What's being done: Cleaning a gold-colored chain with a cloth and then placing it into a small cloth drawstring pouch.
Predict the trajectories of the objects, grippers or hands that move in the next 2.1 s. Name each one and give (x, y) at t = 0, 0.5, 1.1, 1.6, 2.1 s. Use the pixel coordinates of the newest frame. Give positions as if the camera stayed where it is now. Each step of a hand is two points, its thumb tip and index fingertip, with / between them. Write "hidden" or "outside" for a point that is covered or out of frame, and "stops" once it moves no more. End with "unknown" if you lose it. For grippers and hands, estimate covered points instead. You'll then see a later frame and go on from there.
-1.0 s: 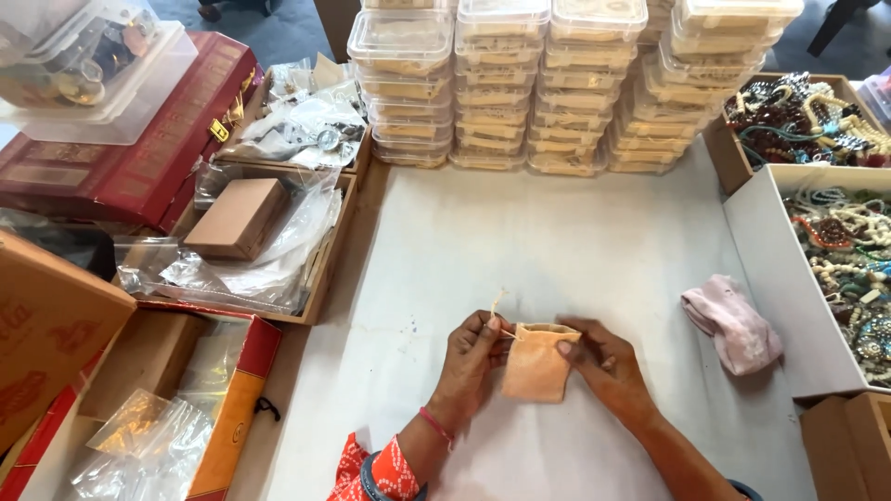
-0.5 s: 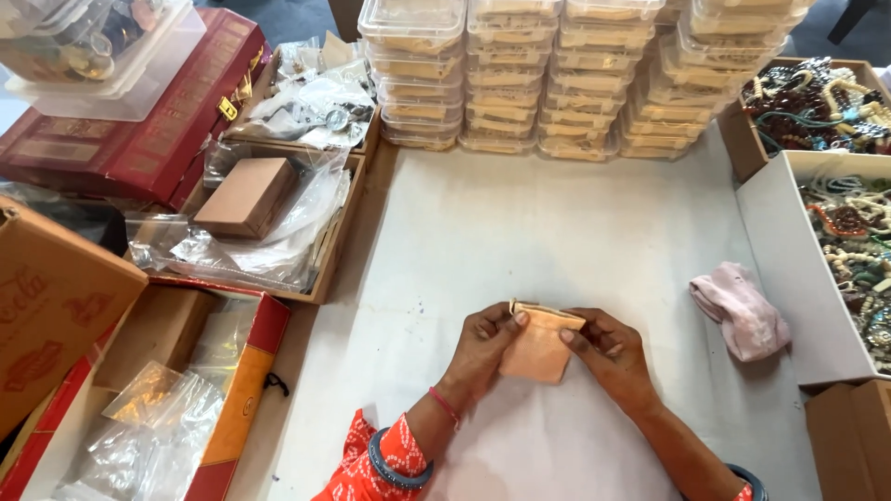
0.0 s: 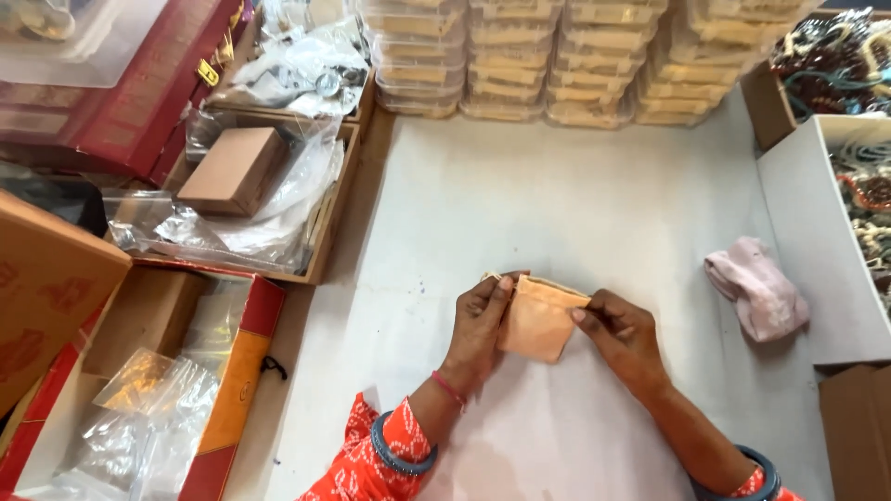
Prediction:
small beige cloth drawstring pouch: (539, 320) (545, 316) (551, 329) (585, 290) (653, 278)
left hand: (508, 281)/(528, 278) (512, 278)/(531, 281) (507, 277)/(524, 290) (553, 287)/(549, 270) (596, 269)/(593, 230)
right hand: (577, 312)/(585, 326) (582, 307)/(594, 325) (606, 313)/(607, 287) (632, 296)/(631, 295) (718, 291)/(722, 286)

